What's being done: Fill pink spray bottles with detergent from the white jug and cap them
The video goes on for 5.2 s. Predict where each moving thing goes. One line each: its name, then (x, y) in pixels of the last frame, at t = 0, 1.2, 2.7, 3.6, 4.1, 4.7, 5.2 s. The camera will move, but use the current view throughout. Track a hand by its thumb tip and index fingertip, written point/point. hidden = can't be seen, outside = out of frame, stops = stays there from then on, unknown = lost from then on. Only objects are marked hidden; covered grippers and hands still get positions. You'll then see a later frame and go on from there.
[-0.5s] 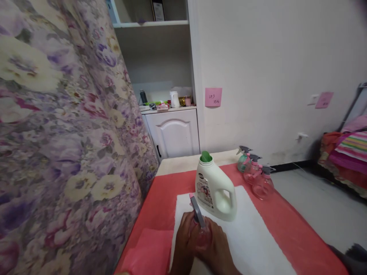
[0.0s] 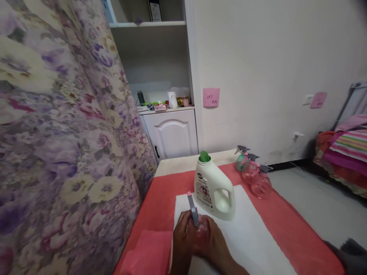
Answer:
pink spray bottle with grey trigger: (199, 228) (198, 251) (191, 246) (195, 247) (195, 249) (196, 252) (197, 253)
left hand: (196, 220)/(197, 218) (182, 225)/(188, 218) (173, 224)/(178, 216) (178, 227)/(183, 218) (177, 224)/(183, 216) (180, 225)/(184, 218) (183, 228)/(187, 220)
right hand: (196, 246)/(200, 218) (209, 232)/(188, 242) (212, 229)/(187, 238) (207, 229)/(186, 235) (208, 226)/(186, 232) (208, 233)/(190, 247) (203, 237)/(191, 241)

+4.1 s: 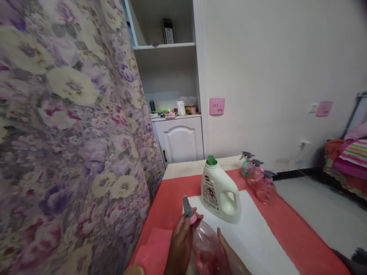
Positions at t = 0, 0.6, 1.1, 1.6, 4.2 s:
pink spray bottle with grey trigger: (204, 241) (205, 244) (206, 246) (208, 243) (238, 230)
left hand: (188, 218)/(193, 212) (190, 218)/(193, 213) (193, 221)/(197, 215) (196, 220)/(198, 213) (210, 235)/(210, 224)
right hand: (215, 222)/(195, 227) (215, 229)/(198, 241) (211, 232)/(200, 236) (219, 227)/(204, 246) (241, 250)/(234, 214)

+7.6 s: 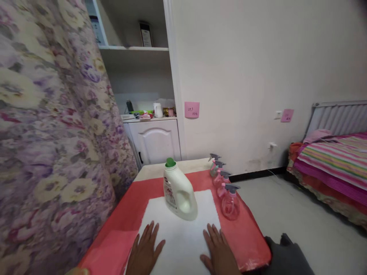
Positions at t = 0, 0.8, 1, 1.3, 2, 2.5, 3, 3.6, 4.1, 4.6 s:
white cloth mat: (180, 232) (180, 232) (180, 232) (180, 232) (180, 232) (180, 232) (183, 239) (181, 245) stops
left hand: (161, 242)/(157, 226) (168, 261)/(162, 241) (161, 262)/(156, 243) (171, 274)/(166, 249) outside/(157, 254) outside (165, 274)/outside outside (163, 266)/(157, 246) (157, 265)/(152, 246)
right hand: (203, 254)/(204, 231) (206, 270)/(205, 245) (214, 271)/(209, 249) outside/(203, 252) outside/(212, 257) outside/(211, 263) (215, 266)/(217, 274) (218, 273)/(215, 271) (201, 263)/(204, 238) (210, 263)/(212, 238)

